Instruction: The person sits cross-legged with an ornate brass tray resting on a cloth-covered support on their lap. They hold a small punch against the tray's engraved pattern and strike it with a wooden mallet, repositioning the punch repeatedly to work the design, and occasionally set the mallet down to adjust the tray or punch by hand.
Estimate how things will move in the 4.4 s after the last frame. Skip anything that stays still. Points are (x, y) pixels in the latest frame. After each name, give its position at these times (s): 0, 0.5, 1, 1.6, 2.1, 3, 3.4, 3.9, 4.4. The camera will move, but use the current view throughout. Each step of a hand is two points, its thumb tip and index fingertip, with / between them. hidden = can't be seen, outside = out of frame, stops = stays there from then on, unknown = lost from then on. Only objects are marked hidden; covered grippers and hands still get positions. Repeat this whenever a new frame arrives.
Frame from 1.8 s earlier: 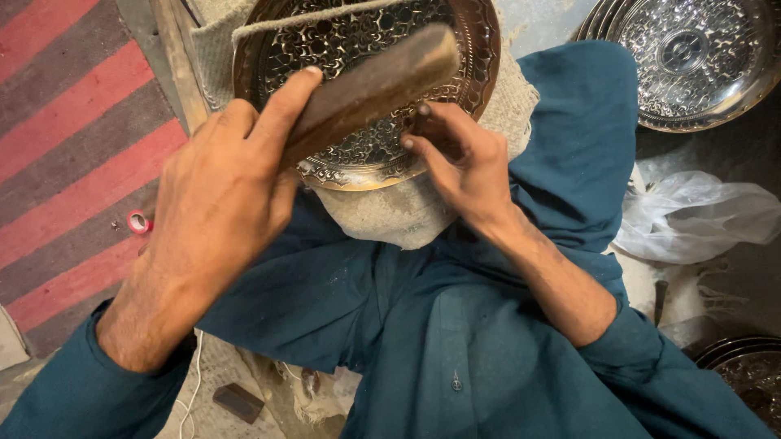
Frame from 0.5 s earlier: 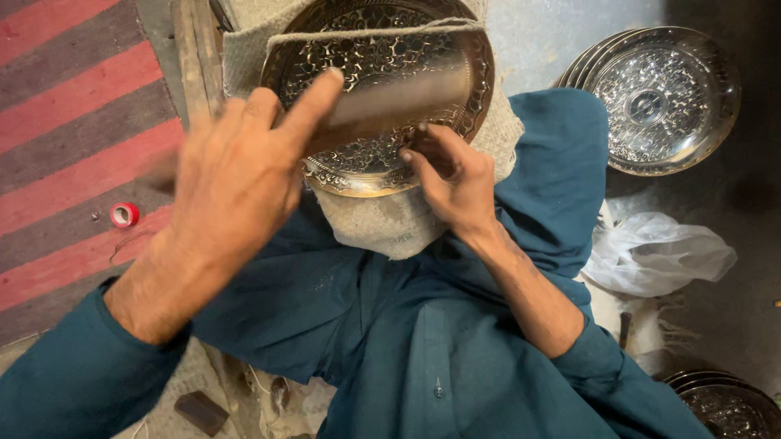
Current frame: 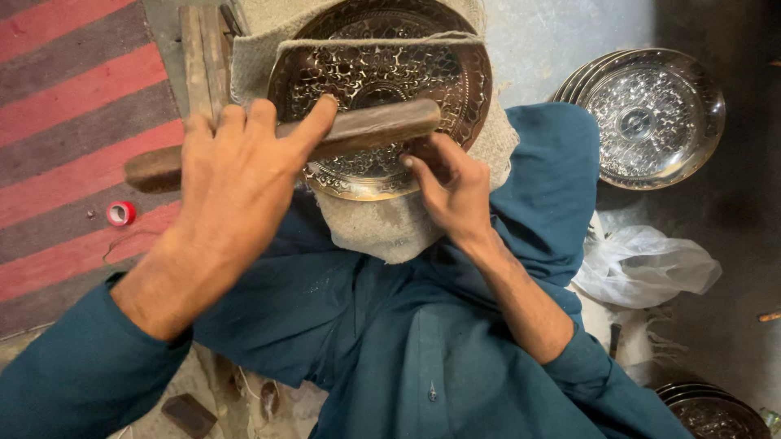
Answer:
wooden mallet stick: (287, 143) (281, 140) (320, 133) (291, 149) (326, 132) (305, 131) (290, 135) (308, 134) (297, 144)
small metal punch: (409, 146) (410, 149) (419, 144) (420, 143) (420, 142) (419, 142) (431, 137) (425, 142) (426, 142)
left hand: (281, 149)/(329, 86) (289, 145)/(327, 77) (297, 162)/(326, 86) (286, 156)/(338, 89) (291, 147)/(336, 87) (289, 144)/(330, 78) (274, 155)/(307, 85) (286, 157)/(318, 86) (289, 161)/(327, 93)
right hand: (410, 159)/(412, 138) (414, 155)/(418, 134) (418, 155)/(426, 126) (410, 149)/(416, 125) (415, 151)/(420, 124) (416, 151)/(421, 131) (420, 147)/(428, 123) stops

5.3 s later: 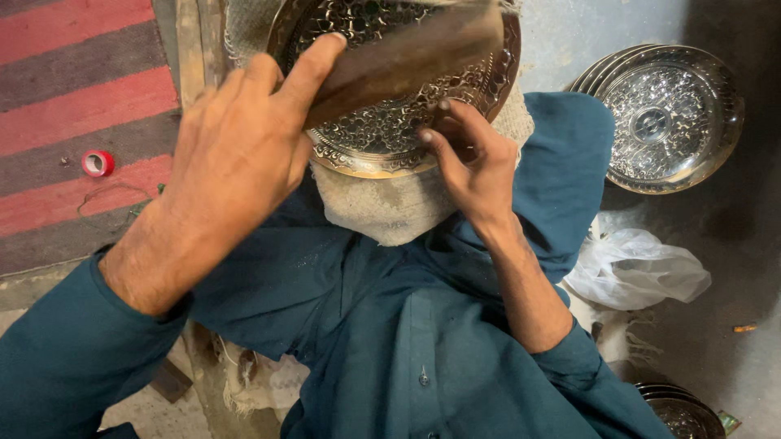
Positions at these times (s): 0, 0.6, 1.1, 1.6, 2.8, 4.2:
wooden mallet stick: (336, 88) (320, 95) (276, 108) (318, 108) (335, 100) (313, 103)
small metal punch: (434, 119) (436, 118) (444, 113) (441, 118) (441, 117) (449, 113)
left hand: (280, 109)/(336, 43) (281, 122)/(326, 43) (273, 112)/(320, 45) (291, 141)/(324, 60) (297, 128)/(333, 49) (278, 132)/(317, 50)
right hand: (426, 132)/(436, 102) (430, 126)/(442, 96) (433, 125)/(442, 97) (438, 131)/(447, 99) (433, 130)/(442, 97) (443, 125)/(452, 94)

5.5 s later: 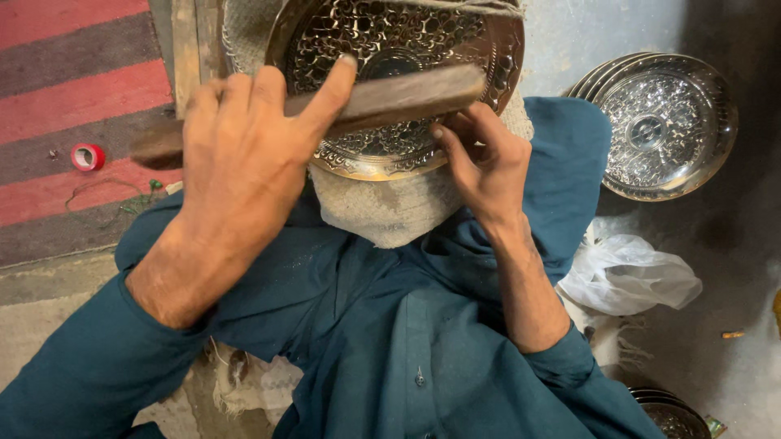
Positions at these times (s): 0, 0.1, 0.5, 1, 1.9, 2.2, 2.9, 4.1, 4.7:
wooden mallet stick: (311, 116) (343, 92) (346, 91) (310, 115) (304, 241) (314, 318) (331, 312) (306, 203) (289, 116)
small metal punch: (446, 117) (445, 117) (445, 117) (445, 116) (573, 107) (575, 118) (534, 150) (436, 131) (431, 128)
left hand: (291, 118)/(339, 58) (293, 119)/(337, 55) (292, 127)/(338, 50) (279, 123)/(330, 49) (301, 265)/(317, 198) (315, 329)/(319, 293) (279, 96)/(270, 67) (313, 251)/(308, 196) (282, 137)/(298, 90)
right hand: (441, 129)/(450, 101) (441, 130)/(452, 101) (442, 130)/(452, 101) (440, 128)/(448, 96) (566, 106)/(582, 90) (568, 115)/(581, 97) (523, 151)/(537, 127) (428, 143)/(438, 115) (423, 137)/(437, 108)

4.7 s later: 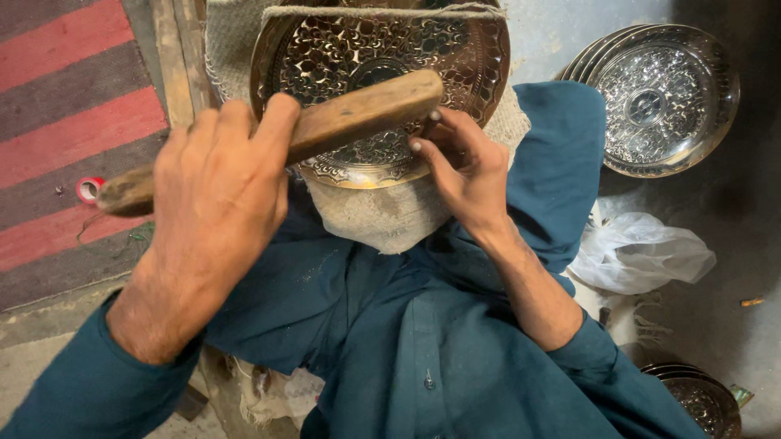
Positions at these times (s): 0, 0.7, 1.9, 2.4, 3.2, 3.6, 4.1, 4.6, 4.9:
wooden mallet stick: (281, 140) (288, 130) (275, 134) (292, 138) (299, 134) (329, 132) (287, 144) (328, 114) (279, 138)
left hand: (277, 157)/(287, 110) (289, 149)/(324, 74) (276, 138)/(323, 65) (287, 145)/(336, 65) (278, 158)/(308, 77) (289, 151)/(328, 77) (284, 146)/(329, 73) (289, 148)/(321, 69) (278, 140)/(320, 64)

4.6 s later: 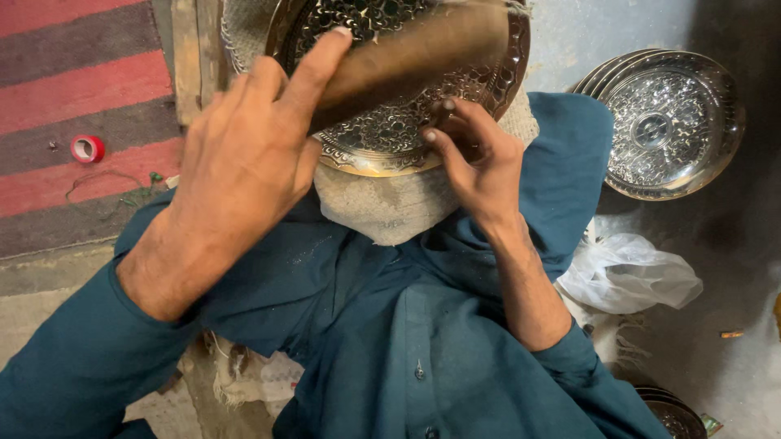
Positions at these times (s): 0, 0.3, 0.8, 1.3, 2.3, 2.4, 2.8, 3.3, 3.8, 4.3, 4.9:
wooden mallet stick: (339, 90) (285, 109) (287, 103) (327, 113) (301, 118) (339, 100) (337, 91) (296, 112) (290, 111) (321, 111) (349, 97)
left hand: (295, 124)/(338, 46) (285, 115)/(337, 41) (289, 108)/(343, 35) (296, 150)/(327, 67) (298, 122)/(347, 49) (304, 135)/(342, 51) (295, 124)/(335, 47) (281, 114)/(340, 40) (293, 111)/(341, 34) (297, 147)/(331, 60) (303, 129)/(349, 46)
right hand: (431, 132)/(441, 104) (431, 131)/(436, 111) (431, 131)/(439, 116) (445, 130)/(456, 98) (439, 128)/(451, 106) (438, 129)/(450, 106) (439, 128)/(451, 98) (439, 128)/(451, 99) (442, 127)/(453, 97) stops

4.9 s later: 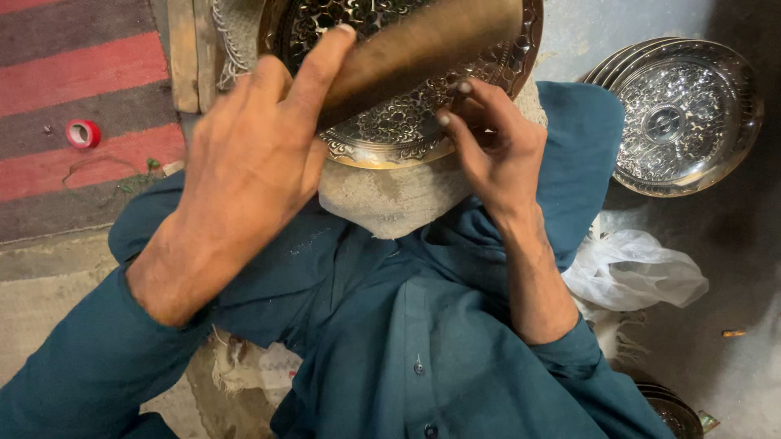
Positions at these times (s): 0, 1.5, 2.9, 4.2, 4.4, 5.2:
wooden mallet stick: (348, 85) (338, 82) (313, 109) (303, 105) (346, 78) (330, 119)
left hand: (300, 118)/(347, 30) (295, 105)/(351, 24) (302, 114)/(353, 41) (287, 112)/(343, 32) (307, 128)/(341, 22) (306, 159)/(330, 69)
right hand: (447, 116)/(462, 86) (449, 114)/(461, 86) (450, 108)/(464, 85) (452, 113)/(458, 78) (452, 108)/(464, 77) (459, 108)/(466, 70)

